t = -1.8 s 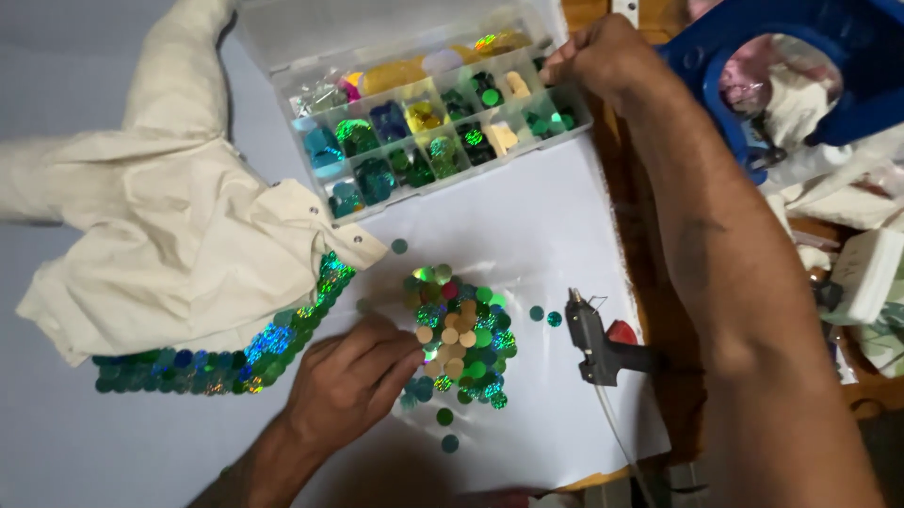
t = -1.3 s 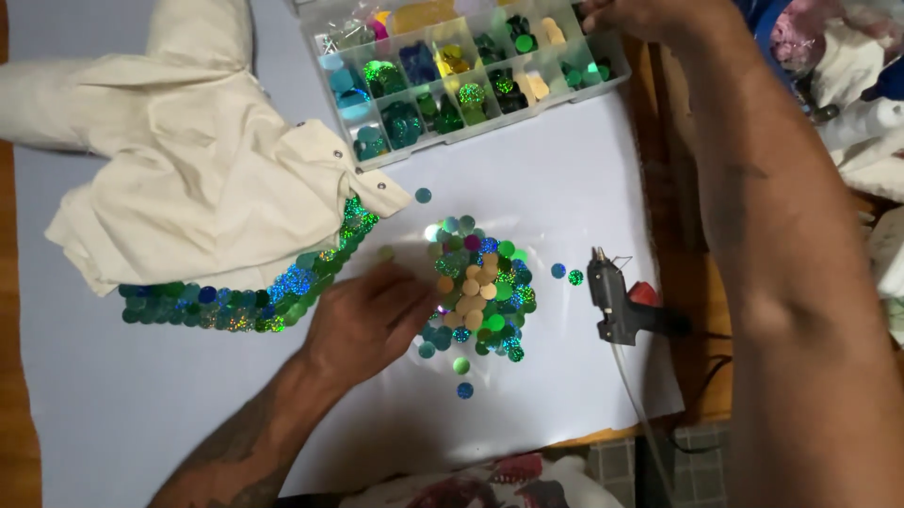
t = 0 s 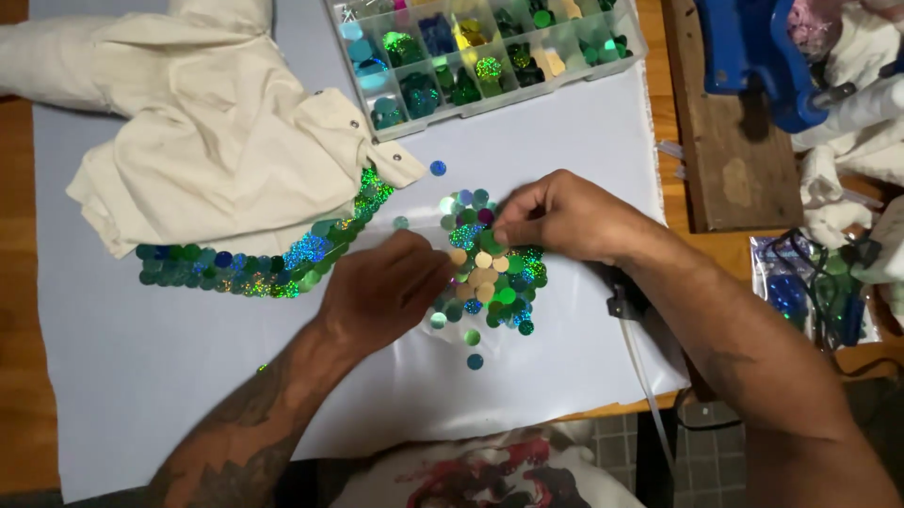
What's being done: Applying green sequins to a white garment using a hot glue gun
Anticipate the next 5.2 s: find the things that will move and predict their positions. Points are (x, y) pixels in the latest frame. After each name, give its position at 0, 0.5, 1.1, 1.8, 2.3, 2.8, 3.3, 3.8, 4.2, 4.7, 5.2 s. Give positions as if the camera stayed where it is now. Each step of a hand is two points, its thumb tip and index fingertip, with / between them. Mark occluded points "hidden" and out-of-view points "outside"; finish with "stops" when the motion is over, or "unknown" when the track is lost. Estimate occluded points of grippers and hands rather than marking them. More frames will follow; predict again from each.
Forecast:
left hand: (447, 267)/(442, 267) (443, 274)/(432, 287) (457, 264)/(453, 256) (453, 254)/(446, 255) (453, 265)/(444, 267) (451, 262)/(441, 263) (449, 264)/(434, 275) (448, 269)/(437, 273) (455, 275)/(439, 280) (448, 269)/(429, 273) (446, 261)/(428, 271)
right hand: (493, 240)/(494, 240) (610, 58)/(606, 53) (539, 56)/(529, 49) (510, 29)/(515, 18) outside outside (510, 3)/outside (389, 111)/(380, 105) (414, 102)/(395, 130) (411, 83)/(369, 96) (400, 108)/(384, 121)

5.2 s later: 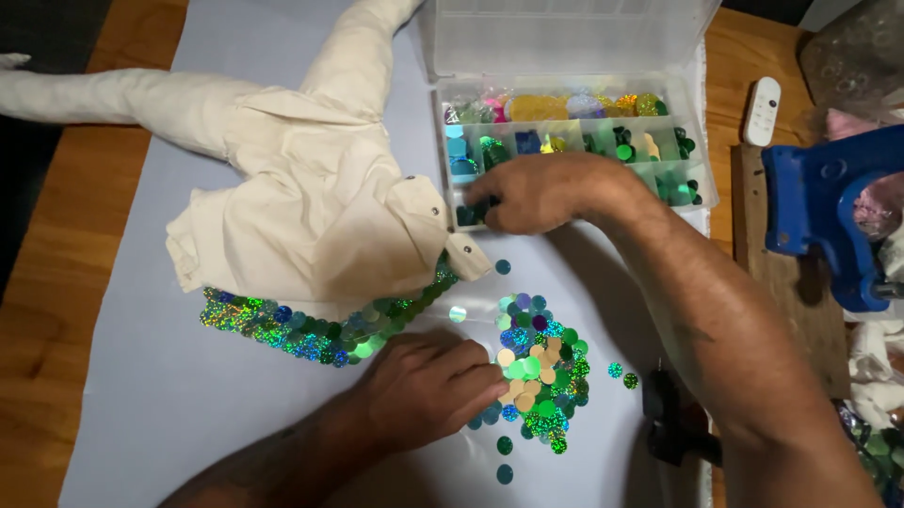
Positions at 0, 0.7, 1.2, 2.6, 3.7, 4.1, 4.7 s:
pile of green and blue sequins: (540, 370) (540, 370) (540, 370) (538, 374) (545, 389) (550, 369) (557, 389)
left hand: (508, 377)/(487, 381) (506, 380)/(483, 381) (507, 382)/(482, 383) (520, 449)/(517, 322) (526, 406)/(539, 355) (531, 380)/(543, 326) (505, 319)/(562, 314)
right hand: (490, 217)/(466, 218) (498, 222)/(479, 234) (472, 232)/(463, 223) (579, 453)/(558, 335) (589, 421)/(596, 352) (578, 384)/(578, 336) (635, 334)/(608, 329)

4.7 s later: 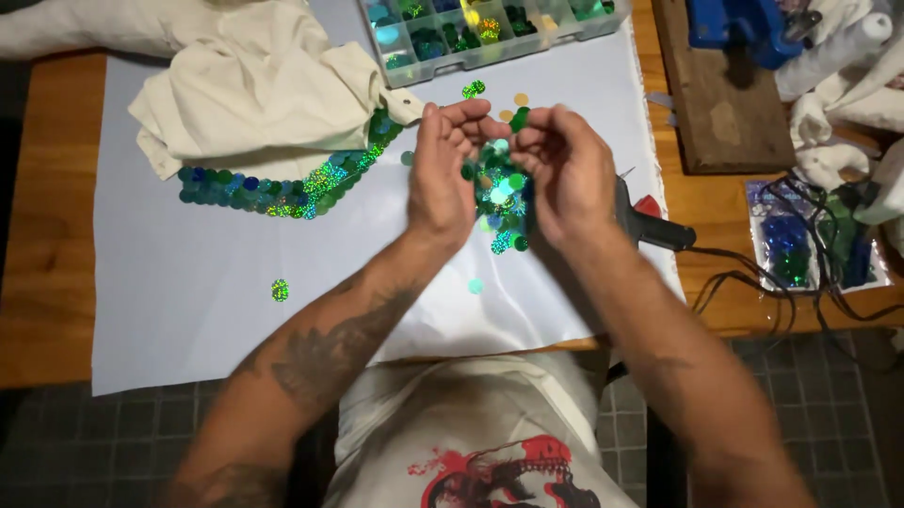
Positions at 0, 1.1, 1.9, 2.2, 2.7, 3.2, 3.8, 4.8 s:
pile of green and blue sequins: (500, 190) (501, 181) (501, 181) (514, 178) (541, 137) (527, 134) (508, 136) (508, 139)
left hand: (426, 112)/(482, 108) (530, 252)/(461, 170) (469, 280)/(404, 195) (547, 223)/(504, 124) (552, 137)/(550, 123) (547, 158)/(551, 132) (511, 129)/(513, 84) (496, 128)/(511, 102)
right hand: (554, 115)/(531, 121) (573, 39)/(555, 41) (557, 41)/(546, 34) (566, 32)/(553, 38) (552, 43)/(542, 26) (555, 36)/(550, 38) (535, 105)/(526, 103) (534, 137)/(524, 114)

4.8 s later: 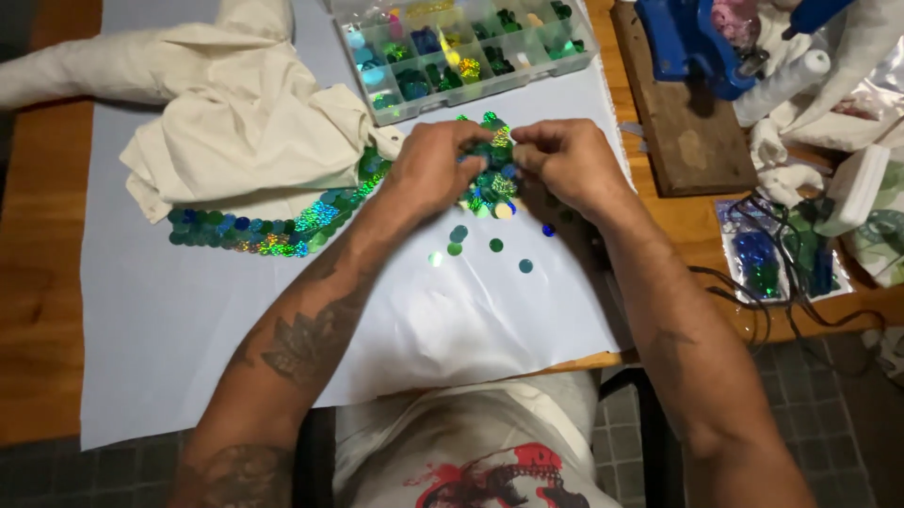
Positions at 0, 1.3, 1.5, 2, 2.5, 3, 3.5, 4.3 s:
white garment with sequin trim: (254, 144) (244, 185) (259, 176) (244, 174) (237, 166) (265, 186) (268, 196) (274, 215)
left hand: (481, 161)/(494, 136) (293, 255)/(293, 239) (325, 211)/(337, 188) (302, 215)/(294, 180) (281, 214)/(291, 195) (320, 244)/(322, 201) (329, 264)/(332, 212) (439, 299)/(439, 267)
right hand: (517, 167)/(506, 145) (330, 180)/(330, 168) (316, 340)/(310, 283) (332, 342)/(320, 267) (325, 332)/(327, 256) (334, 331)/(344, 255) (341, 356)/(354, 278) (636, 283)/(620, 218)

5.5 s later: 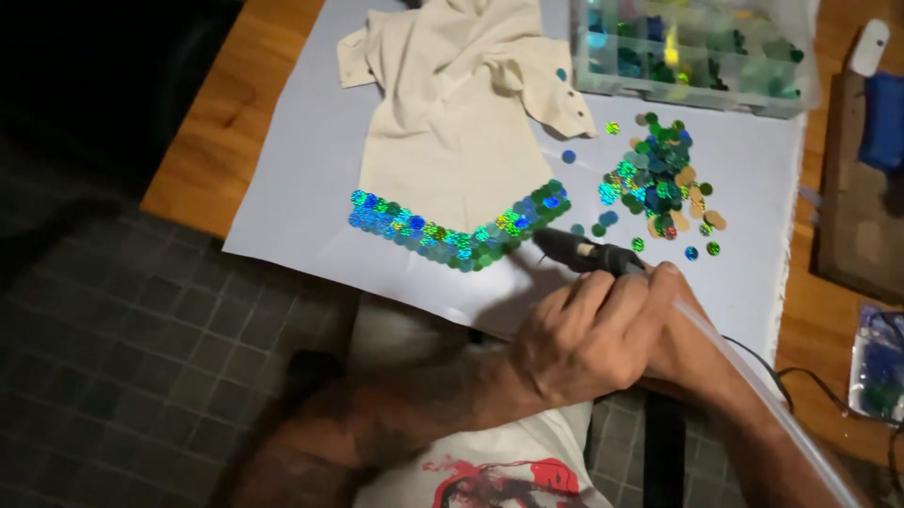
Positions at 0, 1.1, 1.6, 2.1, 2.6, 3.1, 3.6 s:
black hot glue gun: (600, 260) (540, 238) (539, 237) (551, 237) (543, 235) (544, 228) (553, 231)
left hand: (664, 282)/(671, 262) (531, 232)/(550, 219) (512, 227)/(531, 230) (533, 229)/(553, 207) (534, 230)/(552, 212) (529, 225)/(543, 221) (550, 224)/(560, 204)
right hand: (642, 291)/(637, 299) (614, 251)/(607, 257) (619, 252)/(613, 259) (619, 261)/(628, 282) (600, 266)/(624, 278) (613, 253)/(621, 270) (624, 252)/(626, 269)

